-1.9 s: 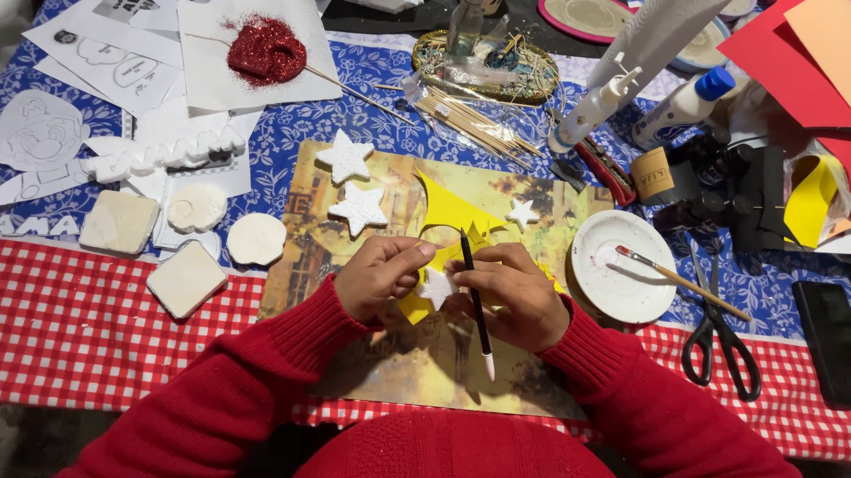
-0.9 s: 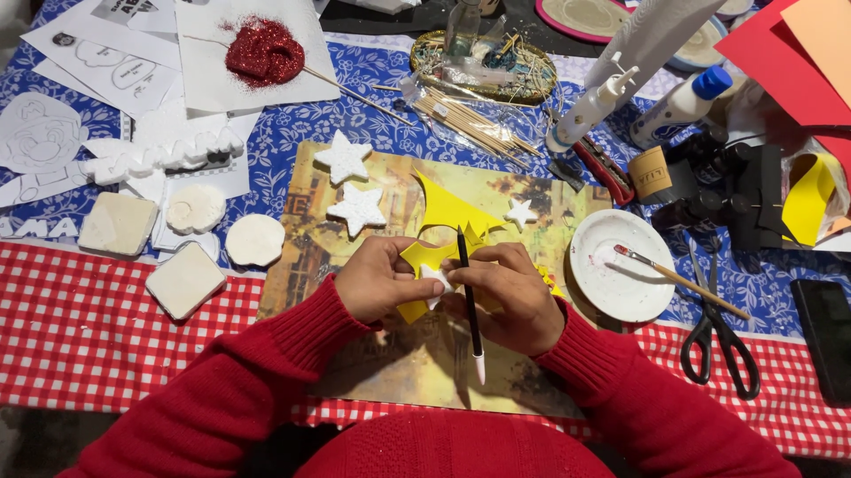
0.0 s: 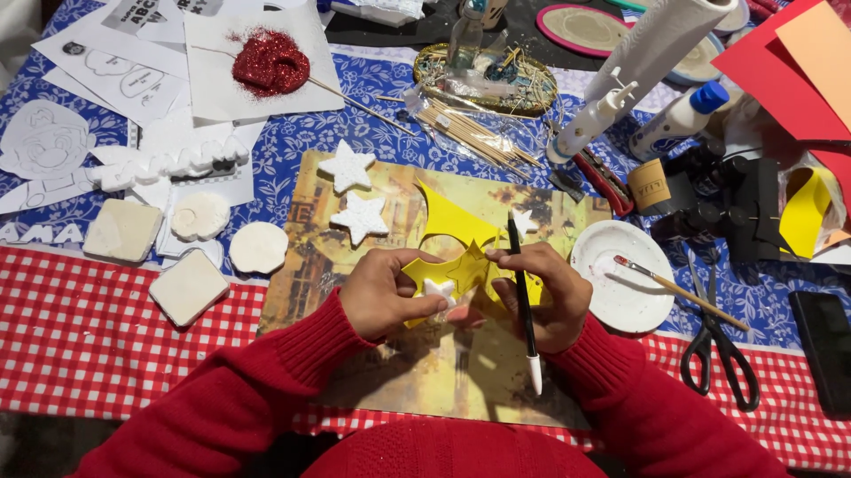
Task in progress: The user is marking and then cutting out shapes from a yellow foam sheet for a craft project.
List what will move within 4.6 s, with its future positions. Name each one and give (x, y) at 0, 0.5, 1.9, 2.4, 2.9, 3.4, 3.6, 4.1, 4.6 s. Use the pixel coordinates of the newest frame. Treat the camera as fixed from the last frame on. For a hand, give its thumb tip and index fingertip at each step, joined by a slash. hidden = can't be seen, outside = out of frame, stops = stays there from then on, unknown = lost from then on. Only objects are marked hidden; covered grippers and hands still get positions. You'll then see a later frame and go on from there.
black pen with white cap: (524, 301) (490, 325) (526, 324) (550, 333) (538, 322) (528, 319) (520, 327) (535, 321) (534, 329)
right hand: (498, 281)/(506, 258) (455, 317)/(462, 293) (497, 300)/(499, 281) (498, 309)/(494, 293) (485, 305)/(483, 297) (478, 305)/(479, 295) (468, 309)/(471, 300) (479, 304)/(483, 297) (483, 306)/(483, 296)

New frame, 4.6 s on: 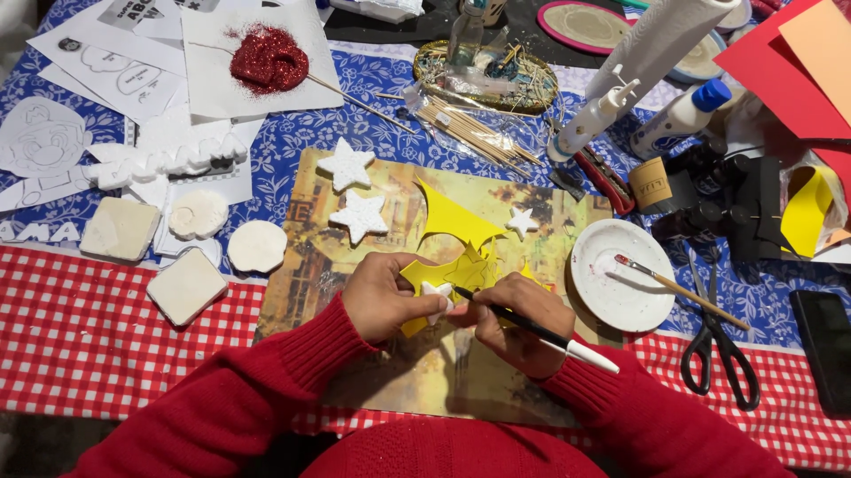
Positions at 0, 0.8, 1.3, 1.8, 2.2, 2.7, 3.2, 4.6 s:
yellow foam sheet with traced star outlines: (459, 272) (459, 271) (458, 270) (458, 267) (457, 263) (458, 263) (457, 261) (456, 253)
small white foam star: (437, 295) (437, 295) (436, 294) (434, 291) (431, 287) (431, 287) (430, 285) (430, 278)
black pen with white cap: (533, 328) (530, 331) (531, 326) (542, 327) (533, 344) (529, 337) (530, 337) (497, 368)
left hand: (441, 303)/(449, 275) (442, 299)/(447, 275) (442, 300)/(449, 278) (441, 295)/(448, 272) (438, 291)/(438, 266) (439, 292)/(438, 265) (438, 289)/(436, 264) (438, 282)/(438, 257)
right hand: (482, 304)/(482, 295) (480, 311)/(478, 300) (480, 312)/(479, 300) (488, 311)/(488, 301) (480, 324)/(477, 312) (479, 313)/(479, 305) (480, 315)/(480, 306) (452, 332)/(449, 321)

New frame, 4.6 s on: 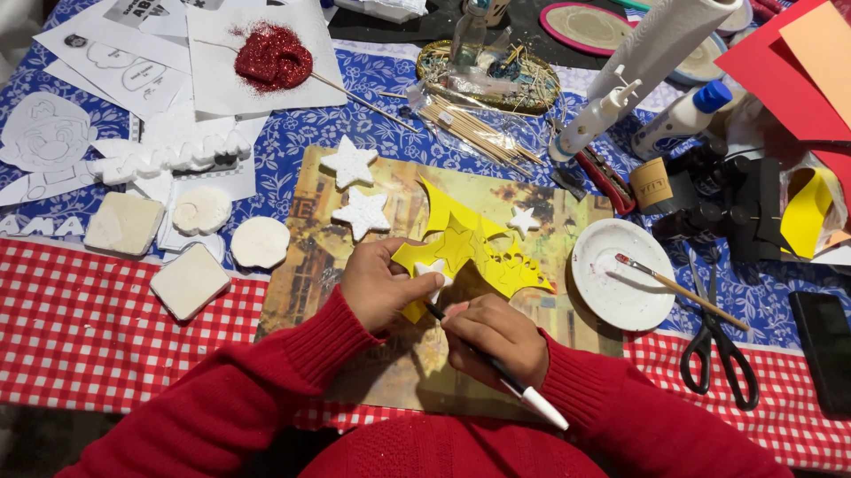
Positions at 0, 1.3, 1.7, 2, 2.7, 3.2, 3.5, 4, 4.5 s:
yellow foam sheet with traced star outlines: (456, 252) (455, 251) (452, 249) (452, 249) (462, 256) (464, 256) (464, 258) (467, 268) (469, 270)
small white foam star: (431, 278) (430, 276) (428, 276) (430, 277) (440, 283) (440, 283) (438, 285) (442, 291) (442, 293)
black pen with white cap: (497, 366) (496, 364) (522, 355) (510, 356) (497, 352) (501, 347) (550, 332) (526, 320) (518, 326)
left hand: (439, 281)/(438, 256) (437, 279)/(434, 256) (435, 279)/(435, 259) (437, 280)/(436, 259) (445, 286)/(442, 262) (445, 288)/(444, 262) (445, 288)/(444, 264) (445, 295)/(446, 270) (446, 299)/(447, 272)
right hand: (453, 331)/(450, 319) (458, 325)/(452, 316) (472, 322)/(471, 315) (461, 325)/(460, 318) (452, 328)/(447, 316) (456, 322)/(451, 311) (495, 314)/(490, 307) (478, 305)/(480, 295) (468, 305)/(470, 297)

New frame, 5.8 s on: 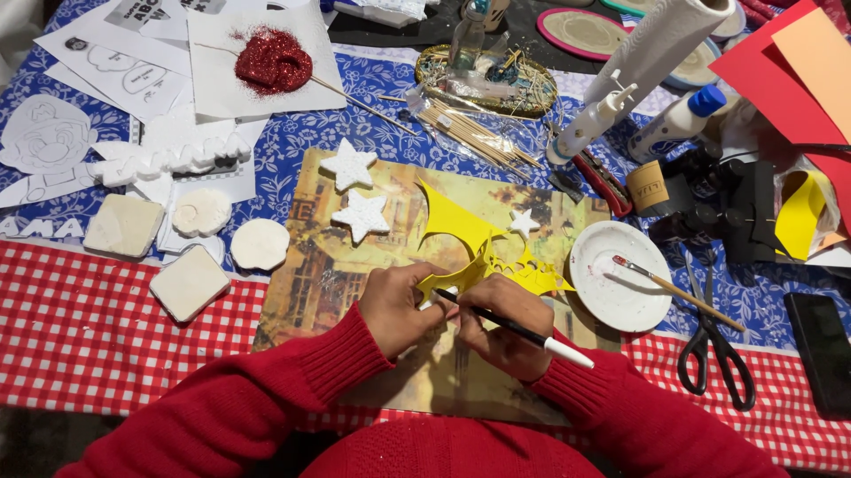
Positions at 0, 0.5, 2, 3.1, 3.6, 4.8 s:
yellow foam sheet with traced star outlines: (472, 271) (474, 273) (475, 283) (488, 260) (481, 273) (480, 275)
small white foam star: (445, 295) (444, 297) (446, 299) (471, 267) (461, 277) (464, 287)
black pen with white cap: (513, 328) (503, 349) (535, 295) (544, 278) (591, 339) (561, 347)
left hand: (448, 305)/(448, 280) (443, 307)/(451, 277) (447, 302)/(454, 278) (463, 286)/(467, 256) (458, 289)/(462, 268) (463, 296)/(465, 283)
right hand: (462, 308)/(467, 301) (456, 326)/(458, 312) (510, 275)/(505, 253) (494, 286)/(528, 264) (569, 322)/(588, 284) (505, 309)/(509, 297)

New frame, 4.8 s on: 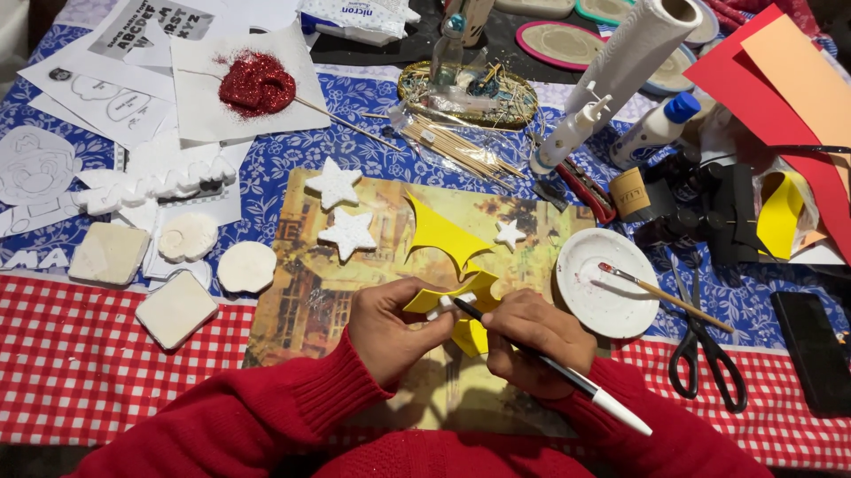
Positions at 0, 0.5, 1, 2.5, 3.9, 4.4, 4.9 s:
yellow foam sheet with traced star outlines: (467, 292) (468, 293) (468, 296) (459, 273) (391, 338) (426, 324) (441, 298)
small white foam star: (451, 304) (452, 305) (455, 308) (524, 242) hidden (469, 207) (469, 207)
black pen with white cap: (548, 364) (549, 368) (547, 371) (572, 280) (504, 218) (478, 294) (454, 308)
left hand: (450, 314)/(452, 300) (452, 313)/(454, 300) (453, 319)/(455, 300) (409, 254)/(434, 256) (342, 404)/(352, 391) (404, 382)/(386, 353) (376, 323)/(376, 304)
right hand: (492, 327)/(493, 315) (492, 327)/(492, 315) (490, 335)/(488, 320) (518, 262)/(562, 237) (509, 219)/(497, 191) (469, 309)/(473, 272) (511, 329)/(510, 278)

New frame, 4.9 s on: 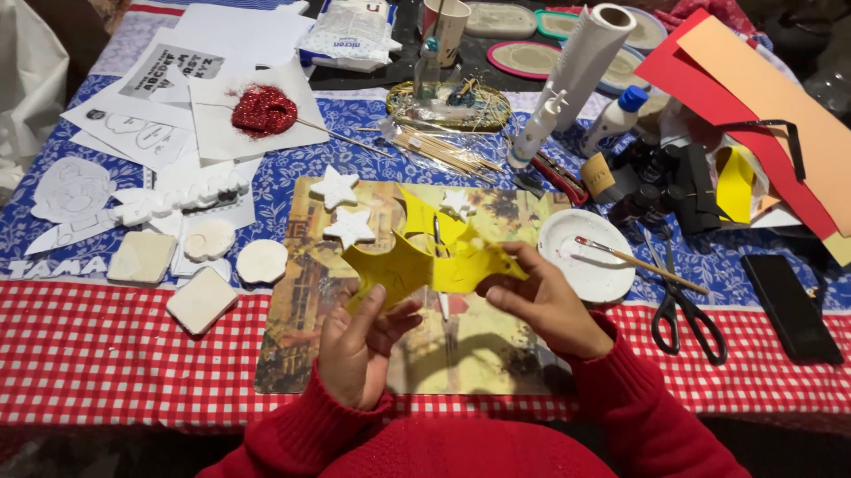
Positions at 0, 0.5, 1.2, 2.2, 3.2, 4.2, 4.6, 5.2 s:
yellow foam sheet with traced star outlines: (429, 270) (446, 287) (420, 248) (427, 249) (405, 229) (408, 239) (410, 239) (406, 246)
black-handled scissors: (678, 299) (678, 299) (667, 315) hidden (469, 313) (467, 314) (464, 310) (468, 318)
left hand: (372, 293)/(372, 278) (409, 320)/(408, 292) (410, 264)/(421, 262) (419, 266)/(428, 256) (397, 251)/(392, 234) (404, 259)/(397, 245) (404, 260)/(396, 246) (407, 261)/(403, 253)
right hand: (492, 293)/(491, 252) (503, 288)/(516, 251) (677, 344)/(692, 322) unknown

